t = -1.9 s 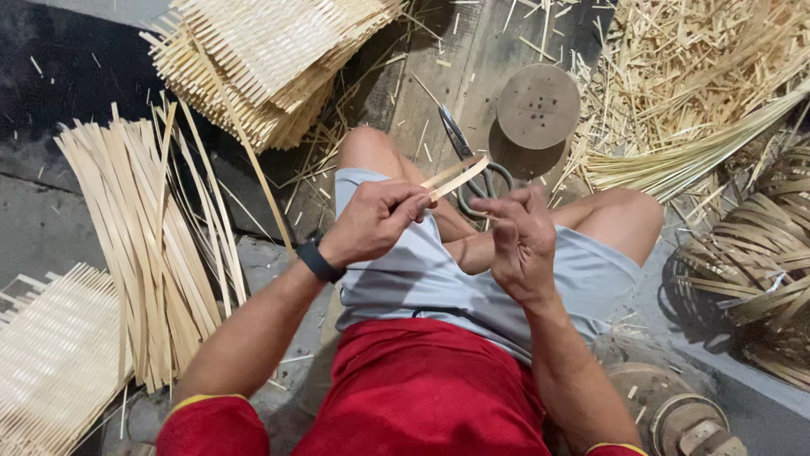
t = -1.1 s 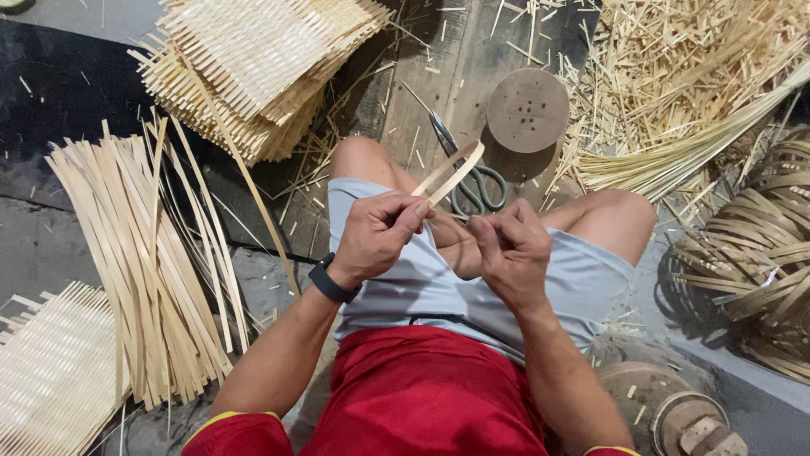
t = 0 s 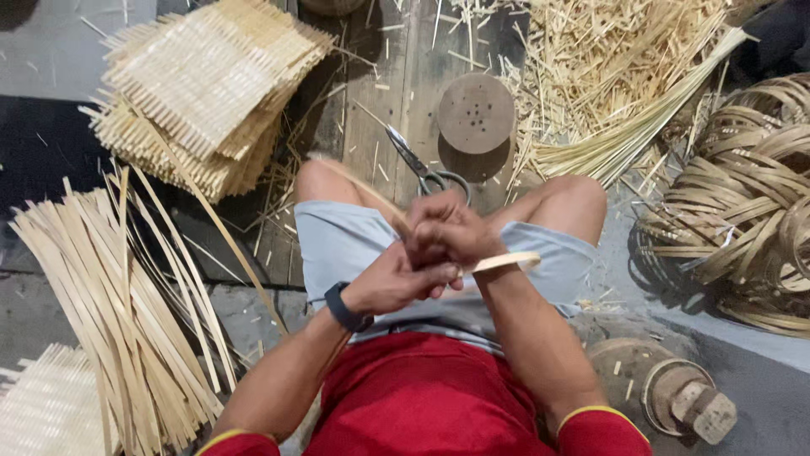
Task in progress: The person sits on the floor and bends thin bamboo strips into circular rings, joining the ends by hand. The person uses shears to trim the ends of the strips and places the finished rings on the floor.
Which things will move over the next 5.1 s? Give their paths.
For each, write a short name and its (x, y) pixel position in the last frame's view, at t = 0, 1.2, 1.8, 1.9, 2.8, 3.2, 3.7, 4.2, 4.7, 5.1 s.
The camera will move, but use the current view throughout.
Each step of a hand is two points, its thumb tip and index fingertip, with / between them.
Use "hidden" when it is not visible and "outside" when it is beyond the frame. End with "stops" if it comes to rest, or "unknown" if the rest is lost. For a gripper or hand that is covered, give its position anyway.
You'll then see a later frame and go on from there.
bamboo strip ring: (487, 263) (406, 182) (481, 215) (469, 260) (402, 234) (421, 260) (440, 255) (418, 215) (419, 165) (391, 146)
left hand: (449, 271)/(456, 273) (409, 229)/(421, 206) (426, 225)/(422, 210) (412, 221)/(414, 229) (410, 210)/(420, 209) (420, 213)/(421, 216) (418, 199)/(408, 213) (404, 196)/(386, 194) (405, 210)/(403, 196) (419, 222)/(426, 210)
right hand: (418, 230)/(416, 237) (424, 242)/(424, 230) (418, 212)/(413, 211) (426, 216)/(425, 210) (438, 227)/(436, 228) (442, 210)/(447, 203) (450, 212)/(448, 197) (396, 247)/(411, 264) (435, 230)/(431, 252) (457, 248)/(457, 244)

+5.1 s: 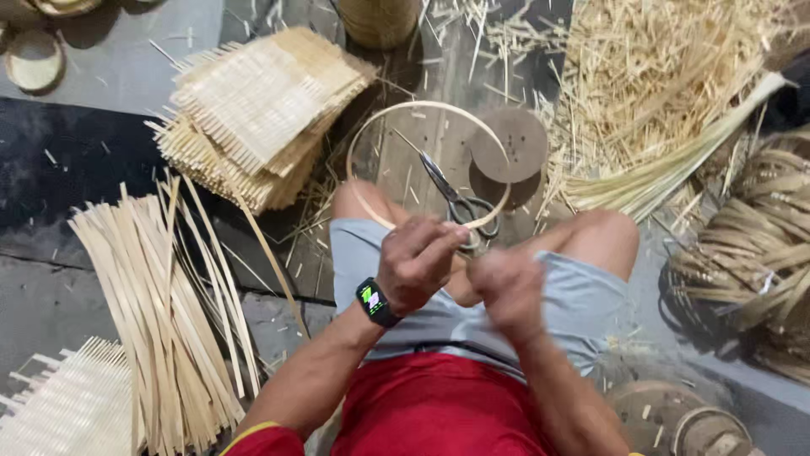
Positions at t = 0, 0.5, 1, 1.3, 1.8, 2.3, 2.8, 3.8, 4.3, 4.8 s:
bamboo strip ring: (428, 171) (452, 204) (464, 334) (458, 314) hidden hidden hidden hidden hidden hidden
bamboo strip bent into a ring: (253, 225) (253, 225) (253, 225) (253, 225) (245, 229) (449, 226) (362, 265) (352, 262) (377, 259) (412, 214)
left hand: (449, 246)/(457, 235) (429, 222)/(435, 221) (426, 227)/(437, 274) (406, 226)/(410, 232) (277, 254)/(280, 251) (312, 295)/(314, 291) (245, 250)/(264, 251) (368, 239)/(367, 256) (384, 243)/(379, 268) (362, 197)/(380, 203)
right hand: (483, 274)/(483, 269) (522, 237)/(508, 222) (449, 288)/(437, 273) (455, 260)/(444, 251) (448, 151)/(441, 141) (574, 150)/(593, 138) (440, 192)/(439, 222) (397, 252)/(368, 246) (390, 253)/(382, 239) (481, 183)/(485, 161)

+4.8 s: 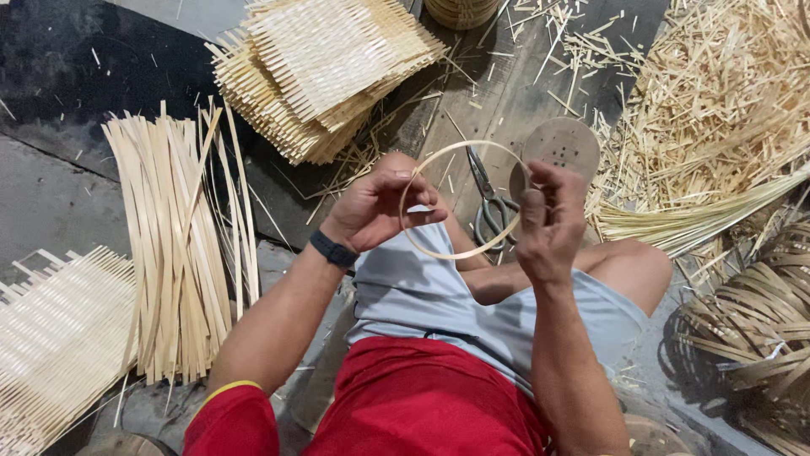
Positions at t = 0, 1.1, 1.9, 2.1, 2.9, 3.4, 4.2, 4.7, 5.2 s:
bamboo strip bent into a ring: (464, 200) (481, 189) (479, 180) (479, 182) (470, 194) (535, 282) (520, 237) (472, 179) (529, 243)
left hand: (403, 175)/(420, 185) (445, 210)/(460, 218) (449, 216)/(461, 218) (450, 217)/(461, 222) (460, 242)/(465, 243) (480, 290)/(485, 295) (468, 267)/(476, 279) (457, 246)/(475, 226) (477, 233)/(480, 212)
right hand: (529, 189)/(535, 168) (490, 209)/(521, 170) (485, 233)/(489, 236) (487, 236)/(491, 240) (473, 237)/(477, 228) (470, 238)/(464, 250) (509, 239)/(491, 245) (474, 256)/(476, 243) (467, 226)/(470, 216)

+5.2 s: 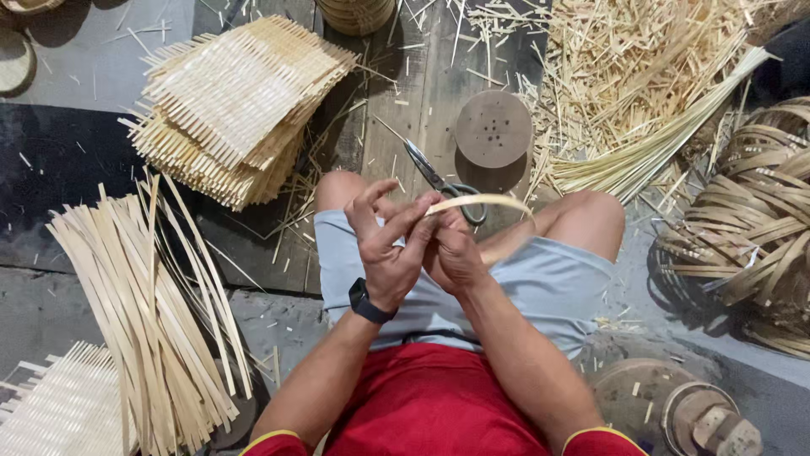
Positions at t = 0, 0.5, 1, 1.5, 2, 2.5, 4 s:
bamboo strip bent into a ring: (478, 222) (462, 279) (375, 233) (378, 247) (380, 245) (389, 246) (416, 257)
left hand: (431, 225)/(426, 204) (427, 231)/(425, 223) (414, 215)/(422, 216) (429, 226)/(437, 224) (433, 229)/(441, 230) (441, 225)/(446, 224) (456, 206)/(467, 218)
right hand: (424, 220)/(424, 209) (435, 219)/(433, 212) (459, 209)/(444, 206) (458, 220)/(447, 219) (458, 230)/(450, 225) (460, 223)/(458, 220) (475, 231)/(478, 216)

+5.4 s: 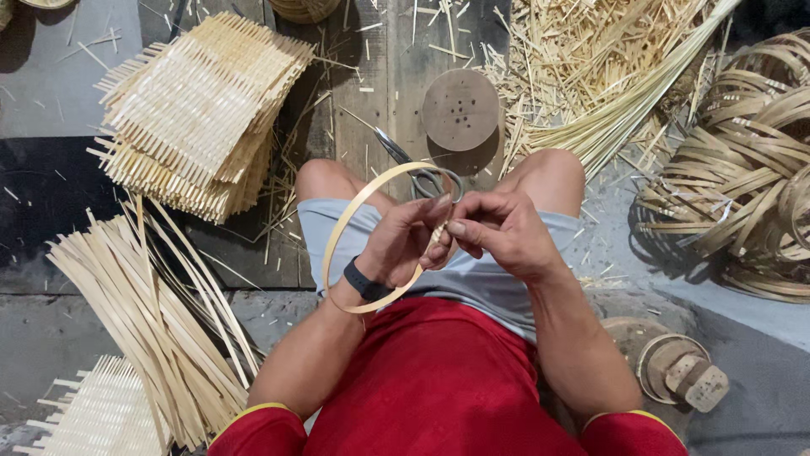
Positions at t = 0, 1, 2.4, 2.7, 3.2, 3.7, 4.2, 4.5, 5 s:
bamboo strip bent into a ring: (390, 237) (467, 197) (492, 237) (403, 165) (361, 164) (388, 152) (393, 156) (392, 162) (398, 161)
metal shears: (413, 168) (413, 168) (413, 168) (413, 168) (423, 177) (450, 217) (451, 227) stops
left hand: (436, 196)/(445, 225) (432, 199)/(427, 189) (486, 272)/(497, 250) (409, 193)/(410, 184) (353, 181)/(357, 175) (374, 182)/(381, 176) (383, 186)/(389, 177) stops
right hand: (456, 226)/(454, 227) (510, 202)/(501, 202) (500, 247)/(500, 260) (470, 187)/(474, 188) (421, 193)/(432, 176) (445, 235)/(469, 222) (447, 246)/(473, 239) (449, 239)/(465, 229) (450, 242)/(464, 228)

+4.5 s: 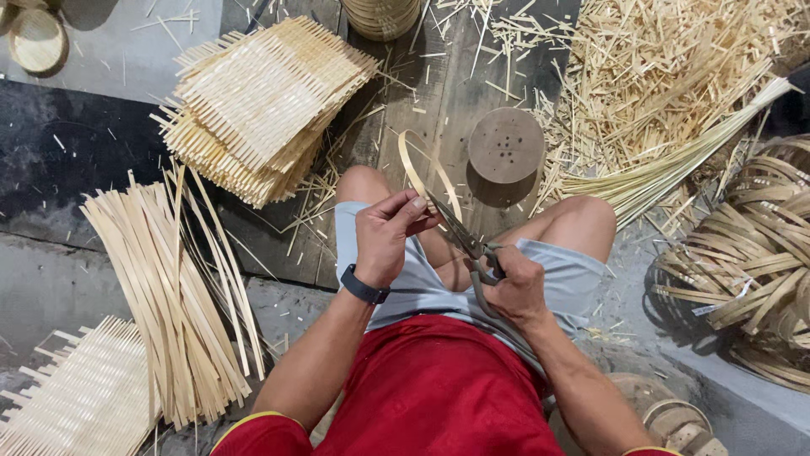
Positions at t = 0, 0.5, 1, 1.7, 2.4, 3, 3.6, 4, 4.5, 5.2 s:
bamboo strip bent into a ring: (430, 181) (437, 182) (424, 179) (460, 247) (439, 259) hidden hidden hidden outside outside
metal shears: (475, 250) (478, 253) (481, 208) (457, 190) stops
stack of round woven bamboo trays: (382, 16) (382, 16) (382, 16) (382, 16) (382, 16) (382, 16) (382, 16) (382, 16) outside outside
left hand: (418, 200)/(425, 195) (423, 204)/(429, 195) (402, 196)/(410, 191) (426, 193)/(439, 194) (427, 194)/(425, 223) (292, 224)/(265, 216) (270, 280)/(241, 285) (433, 126)/(407, 91) outside outside
right hand: (470, 265)/(487, 259) (471, 268)/(486, 257) (453, 219)/(491, 215) (454, 208)/(460, 183) (452, 211)/(459, 202) (532, 78)/(522, 62) (448, 178)/(441, 185) (484, 120)/(535, 81) (490, 139)/(537, 96) (491, 144)/(534, 118)

